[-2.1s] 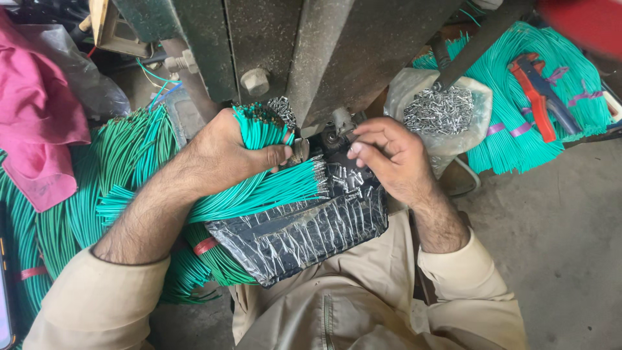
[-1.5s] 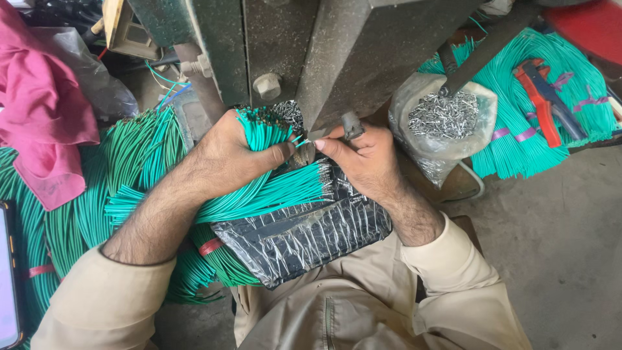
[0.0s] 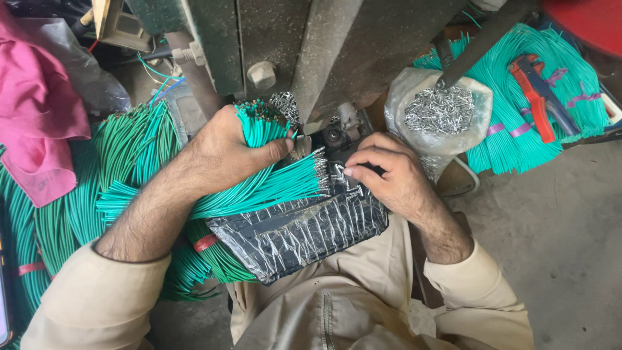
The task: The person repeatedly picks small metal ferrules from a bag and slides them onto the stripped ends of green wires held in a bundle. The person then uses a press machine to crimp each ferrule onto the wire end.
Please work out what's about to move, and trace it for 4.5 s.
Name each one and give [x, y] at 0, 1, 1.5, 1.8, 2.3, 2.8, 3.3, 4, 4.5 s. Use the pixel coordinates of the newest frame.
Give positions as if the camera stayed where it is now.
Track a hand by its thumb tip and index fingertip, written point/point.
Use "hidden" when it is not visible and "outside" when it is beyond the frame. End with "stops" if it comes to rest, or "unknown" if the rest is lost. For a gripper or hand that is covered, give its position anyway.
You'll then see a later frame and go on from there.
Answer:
small metal ferrule: hidden hidden hidden [353, 166] [343, 133] [315, 135] [308, 137] [309, 139] hidden
right hand: [350, 172]/[352, 164] [354, 171]/[352, 160] [368, 166]/[361, 156] [360, 171]/[360, 164] [348, 136]/[343, 133] [322, 134]/[320, 129] [316, 138]/[319, 144] [316, 139]/[320, 141] [346, 156]/[349, 151]

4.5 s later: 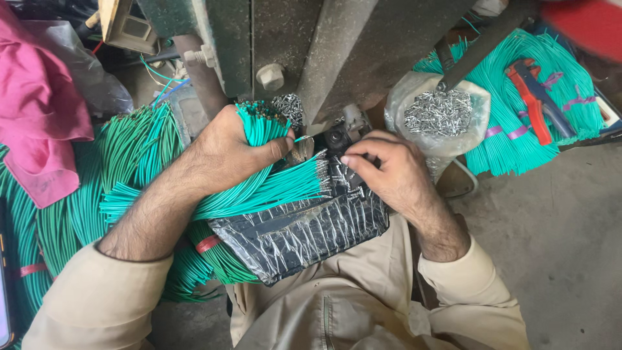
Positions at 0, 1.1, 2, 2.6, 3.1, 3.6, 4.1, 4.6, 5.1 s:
small metal ferrule: hidden hidden hidden hidden [355, 166] [355, 143] [306, 139] [308, 142] hidden
left hand: [289, 144]/[288, 137] [289, 150]/[287, 141] [288, 149]/[287, 138] [287, 160]/[288, 150] [286, 158]/[292, 152] [290, 154]/[289, 153] [288, 145]/[284, 145] [288, 147]/[281, 149] [290, 151]/[287, 148]
right hand: [349, 157]/[351, 152] [322, 137]/[321, 135] [333, 157]/[328, 148] [359, 167]/[356, 159] [364, 166]/[361, 156] [363, 144]/[358, 138] [318, 140]/[321, 141] [319, 142]/[319, 143] [347, 173]/[343, 162]

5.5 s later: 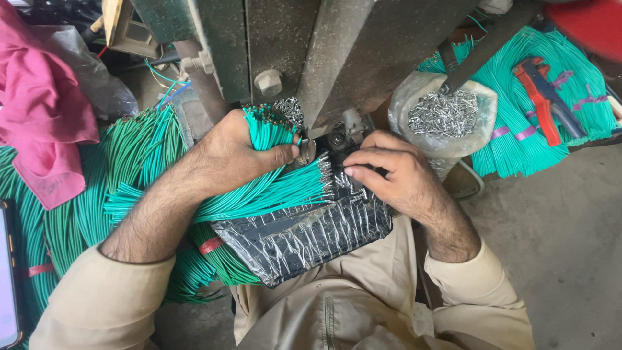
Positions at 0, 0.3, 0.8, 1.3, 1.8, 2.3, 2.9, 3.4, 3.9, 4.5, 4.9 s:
small metal ferrule: hidden [346, 173] [342, 176] [343, 176] [365, 154] [321, 139] [312, 140] [310, 139] hidden hidden hidden
small metal ferrule: hidden hidden hidden hidden hidden hidden hidden hidden hidden [348, 169] [353, 141]
right hand: [349, 176]/[349, 164] [352, 178]/[351, 169] [347, 180]/[348, 171] [353, 181]/[351, 170] [370, 152]/[364, 147] [330, 138]/[328, 138] [322, 140]/[326, 143] [320, 142]/[325, 143] [368, 175]/[364, 161] [356, 172]/[353, 163] [361, 143]/[356, 137]

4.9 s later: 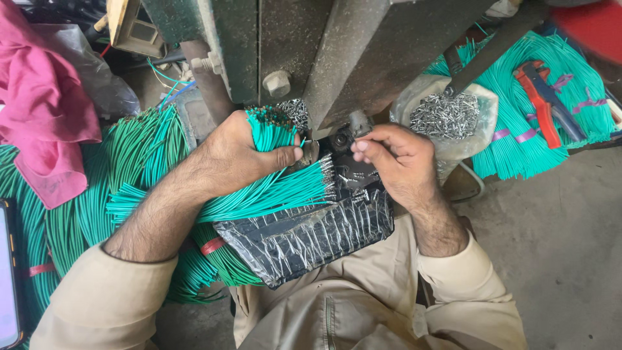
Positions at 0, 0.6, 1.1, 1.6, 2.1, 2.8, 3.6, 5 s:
small metal ferrule: [355, 143] [319, 139] [314, 141] stops
right hand: [363, 144]/[358, 139] [328, 139]/[324, 135] [323, 142]/[326, 145] stops

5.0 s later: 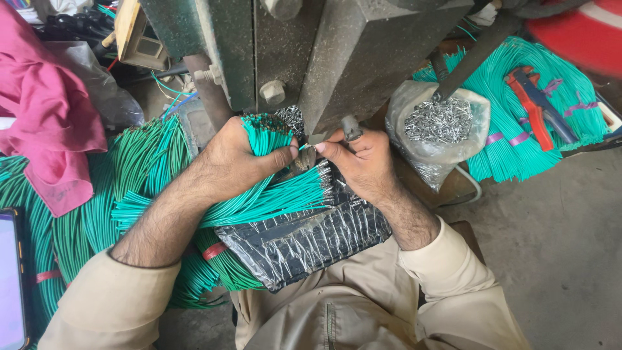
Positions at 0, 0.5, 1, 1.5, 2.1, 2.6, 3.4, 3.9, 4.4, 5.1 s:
right hand: [320, 147]/[321, 149] [323, 148]/[322, 150] [364, 178]/[360, 168] [354, 142]/[350, 140] [322, 149]/[325, 151] [352, 170]/[348, 161] [328, 145]/[326, 143] [322, 146]/[324, 147] [355, 175]/[351, 166] [355, 172]/[351, 168]

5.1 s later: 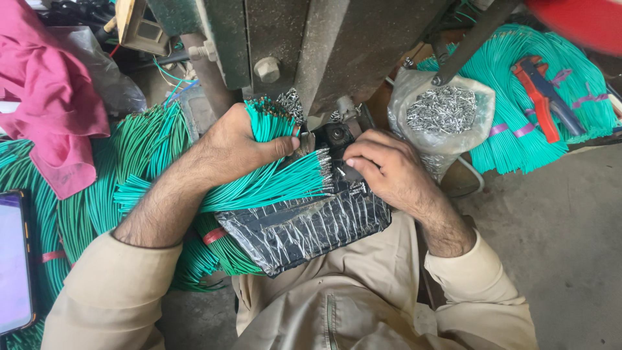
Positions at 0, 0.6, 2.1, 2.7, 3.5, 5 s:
right hand: [354, 161]/[351, 156] [327, 132]/[325, 129] [351, 162]/[347, 151] [346, 167]/[354, 161] [334, 131]/[332, 124] [328, 134]/[326, 130]

